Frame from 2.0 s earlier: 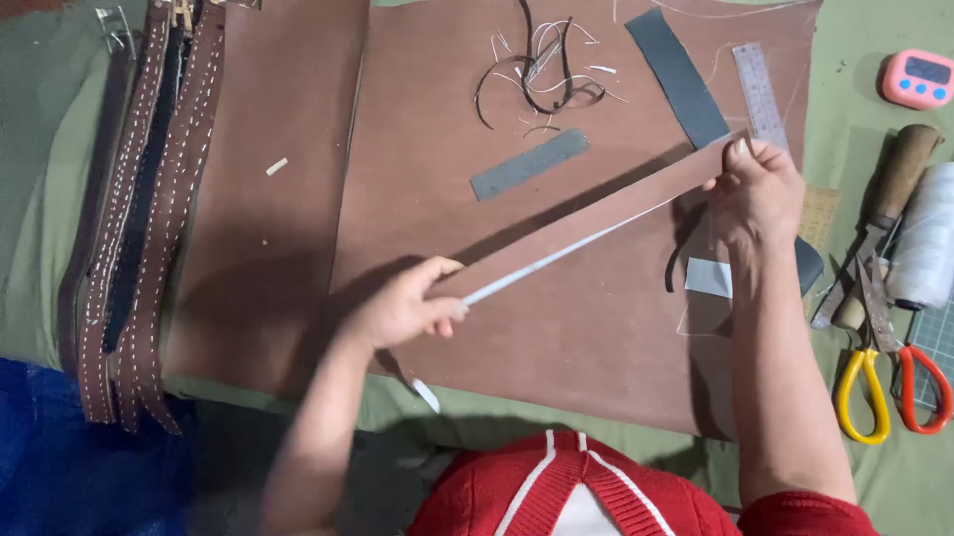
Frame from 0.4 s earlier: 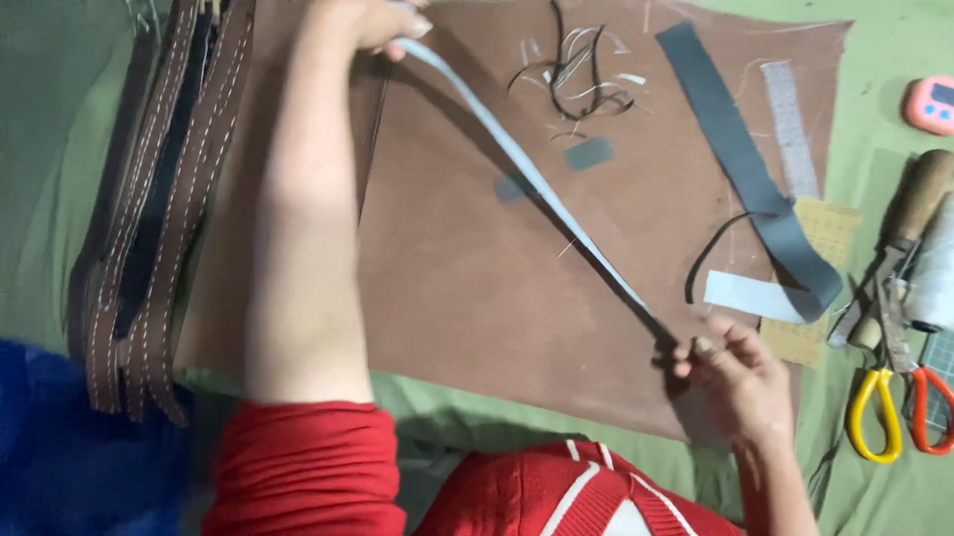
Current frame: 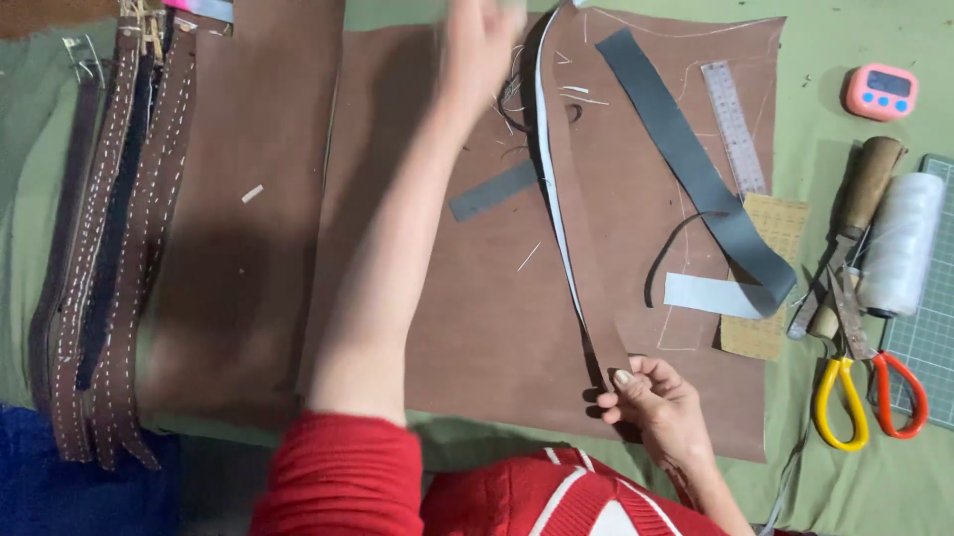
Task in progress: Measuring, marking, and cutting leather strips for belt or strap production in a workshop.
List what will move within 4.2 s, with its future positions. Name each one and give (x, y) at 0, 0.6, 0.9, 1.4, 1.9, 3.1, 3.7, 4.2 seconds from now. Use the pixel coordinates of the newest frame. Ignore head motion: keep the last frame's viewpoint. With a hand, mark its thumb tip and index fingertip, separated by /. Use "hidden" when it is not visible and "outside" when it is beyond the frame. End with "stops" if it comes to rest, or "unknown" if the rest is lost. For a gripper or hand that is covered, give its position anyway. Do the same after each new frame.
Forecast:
brown leather strip layered with a grey backing strip: (566, 194) (566, 204) (573, 219) (577, 223) (575, 229) (552, 139) (552, 127) (551, 129)
right hand: (619, 378)/(621, 373) (603, 383)/(603, 372) (608, 384)/(609, 365) (628, 383)/(614, 369) (624, 382)/(618, 380) (620, 227)/(622, 214) (642, 224)/(649, 215) (621, 234)/(627, 224)

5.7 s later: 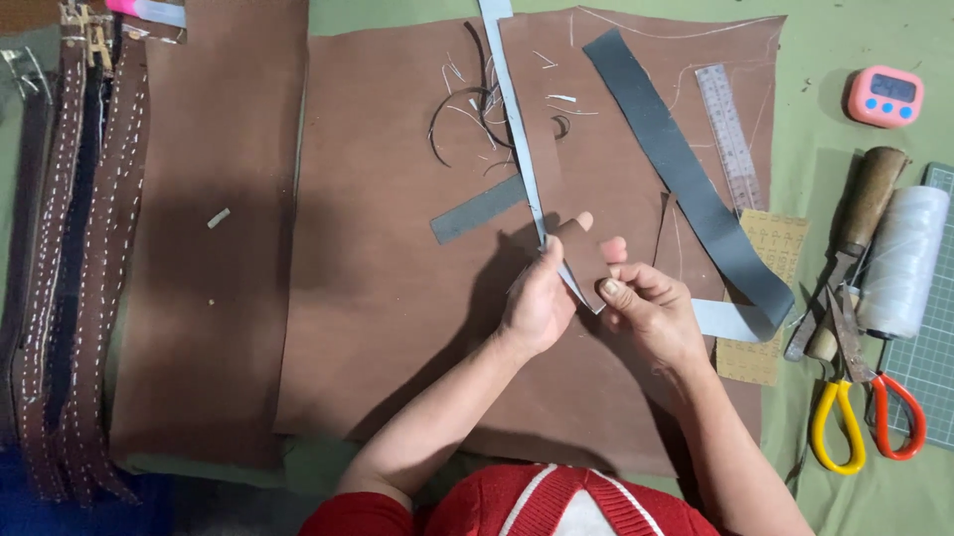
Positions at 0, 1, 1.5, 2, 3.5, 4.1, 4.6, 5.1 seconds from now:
brown leather strip layered with a grey backing strip: (538, 156) (527, 243) (567, 235) (585, 284) (558, 265) stops
left hand: (550, 235)/(589, 219) (480, 140)/(505, 156) (543, 112)/(576, 125) (452, 50)/(492, 60) (507, 49)/(533, 39) (505, 63)/(529, 42) (520, 64)/(556, 57) (551, 80)/(580, 72)
right hand: (605, 281)/(604, 280) (617, 353)/(621, 361) (568, 213)/(572, 183) (602, 306)/(605, 328) (528, 197)/(547, 149) (526, 207)/(553, 148) (530, 201)/(561, 156) (539, 197)/(567, 142)

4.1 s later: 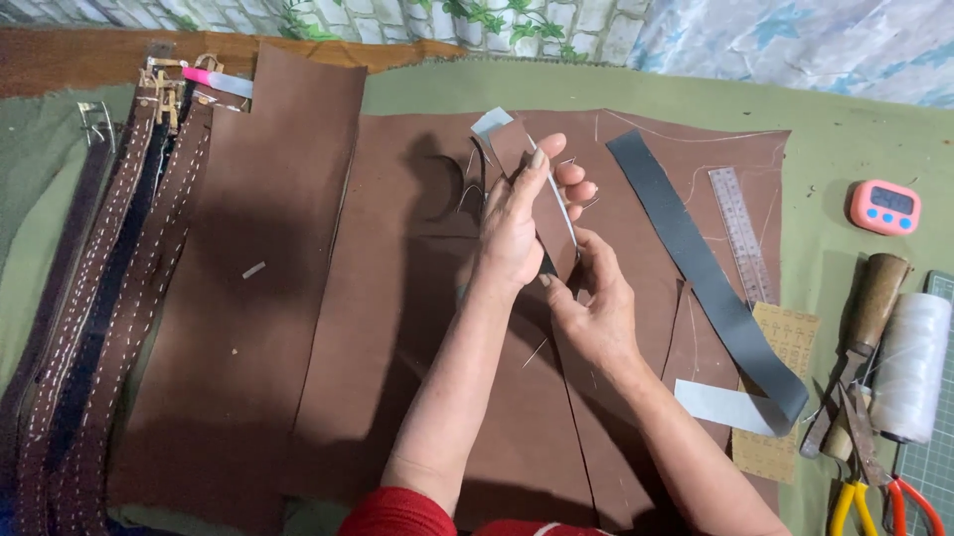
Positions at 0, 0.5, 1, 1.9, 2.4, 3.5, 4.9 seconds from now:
brown leather strip layered with a grey backing strip: (575, 335) (574, 340) (573, 338) (582, 347) (578, 345) (656, 278) (622, 340)
left hand: (540, 156)/(560, 139) (554, 160)/(584, 154) (580, 175)/(605, 168) (685, 268)/(667, 299) (666, 261)/(654, 304) (632, 300)/(620, 308) (608, 380)/(610, 383)
right hand: (548, 280)/(577, 228) (552, 274)/(583, 236) (561, 271)/(589, 224) (671, 241)/(680, 226) (672, 232)/(682, 216) (923, 201)/(892, 205) (598, 334)/(593, 335)

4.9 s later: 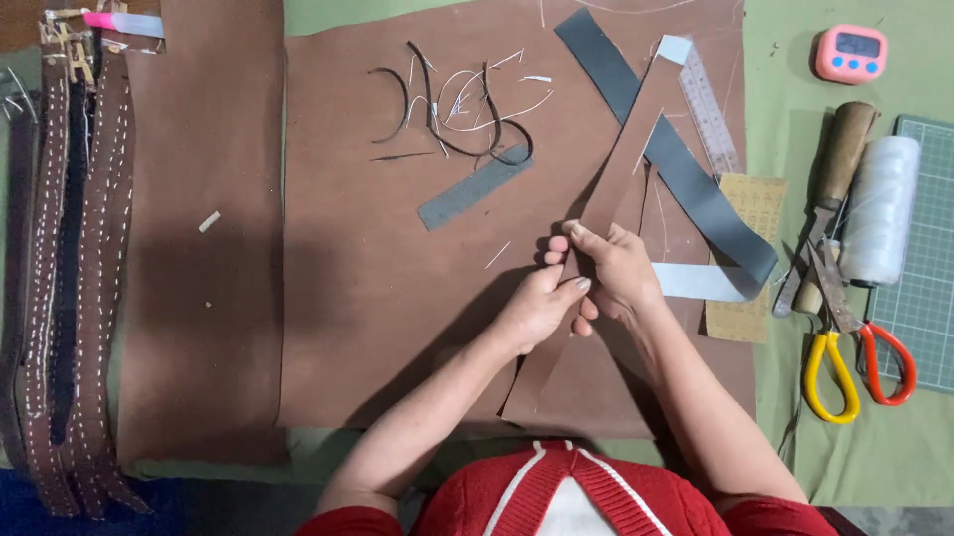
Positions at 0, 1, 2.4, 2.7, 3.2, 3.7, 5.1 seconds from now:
brown leather strip layered with a grey backing strip: (593, 231) (561, 240) (575, 260) (563, 271) (529, 281) stops
left hand: (585, 275)/(589, 279) (562, 330)/(575, 327) (469, 429)/(483, 445) (430, 440)/(441, 460) (362, 447)/(375, 464) (361, 453)/(367, 472) (536, 271)/(530, 255)
right hand: (566, 225)/(562, 228) (543, 268)/(528, 267) (573, 230)/(568, 237) (582, 222)/(575, 224) (619, 175)/(604, 175) (599, 177)/(587, 177) (583, 178)/(591, 175)

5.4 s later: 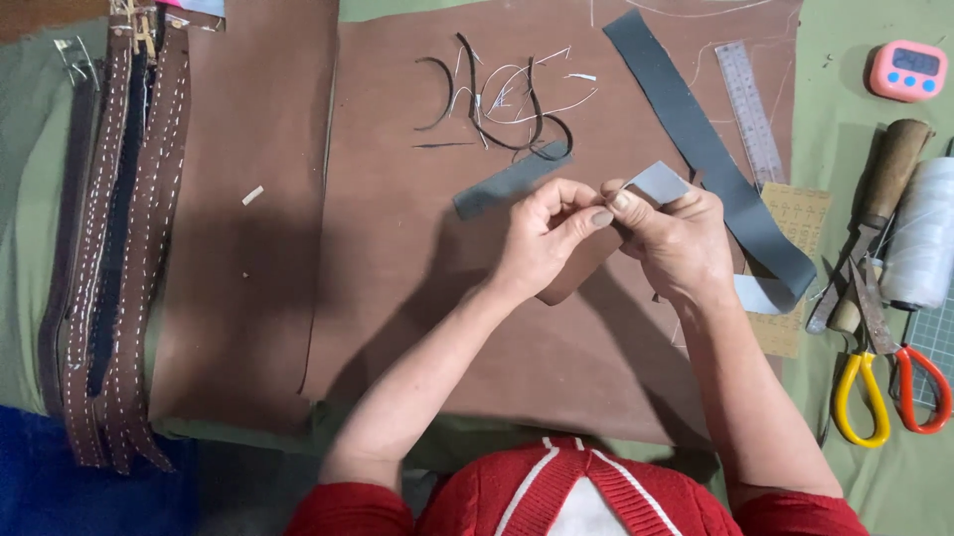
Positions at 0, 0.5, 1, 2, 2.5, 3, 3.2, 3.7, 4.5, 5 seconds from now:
brown leather strip layered with a grey backing strip: (559, 287) (565, 278) (574, 265) (580, 219) (578, 207) (577, 214) (582, 211) (567, 218) (558, 222) (541, 220)
thin brown leather offcut: (625, 225) (625, 225) (625, 225) (625, 225) (625, 225) (625, 225) (625, 225) (625, 225) (625, 225) (658, 215)
left hand: (608, 212)/(599, 202) (589, 200)/(582, 188) (611, 222)/(605, 207) (566, 271)/(550, 273) (551, 297)/(510, 286) (538, 267)/(545, 283) (543, 275)/(531, 291) (543, 287)/(538, 290) (512, 313)/(505, 303) (491, 307)/(486, 286)
right hand: (602, 194)/(609, 194) (625, 201)/(618, 196) (639, 168)/(637, 189) (658, 80)/(674, 107) (667, 64)/(681, 80) (686, 69)/(708, 70) (700, 63)/(713, 64) (634, 159)/(635, 178) (575, 261)/(578, 269) (668, 229)/(667, 221)

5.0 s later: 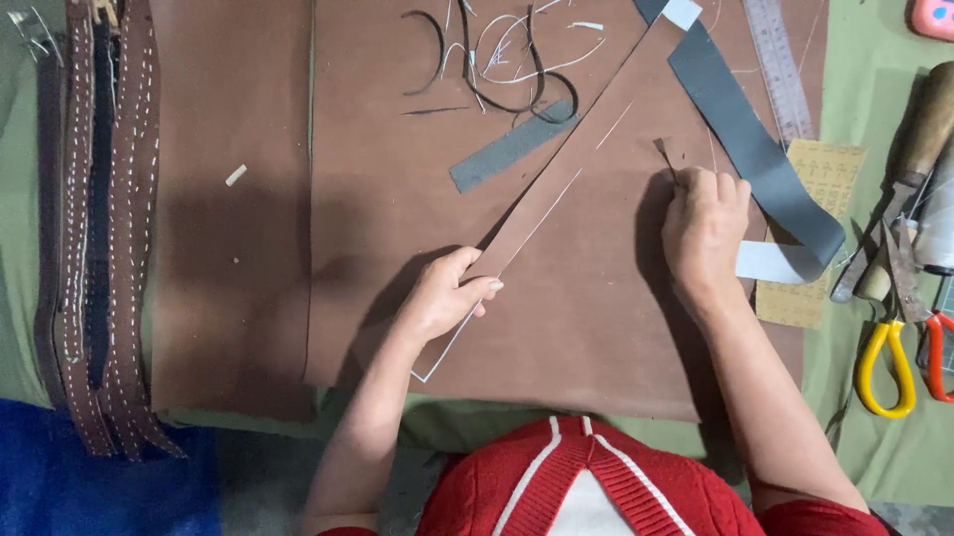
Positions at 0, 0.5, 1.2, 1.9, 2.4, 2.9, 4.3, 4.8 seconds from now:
brown leather strip layered with a grey backing strip: (547, 189) (548, 199) (580, 224) (652, 203) (666, 203) (623, 246) (605, 233) (621, 249)
thin brown leather offcut: (678, 182) (673, 180) (615, 266) (638, 267) (650, 268) hidden hidden hidden
left hand: (495, 285)/(489, 262) (499, 294)/(497, 275) (549, 308)/(548, 302) (542, 316)/(525, 317) (541, 305)/(527, 309) (465, 206)/(452, 192) (540, 274)/(539, 241) (519, 269)/(534, 249)
right hand: (683, 194)/(682, 186) (697, 206)/(686, 187) (572, 286)/(554, 251) (680, 211)/(674, 198) (693, 214)/(690, 201) (600, 264)/(602, 252) (544, 256)/(550, 254) (534, 287)/(538, 243)

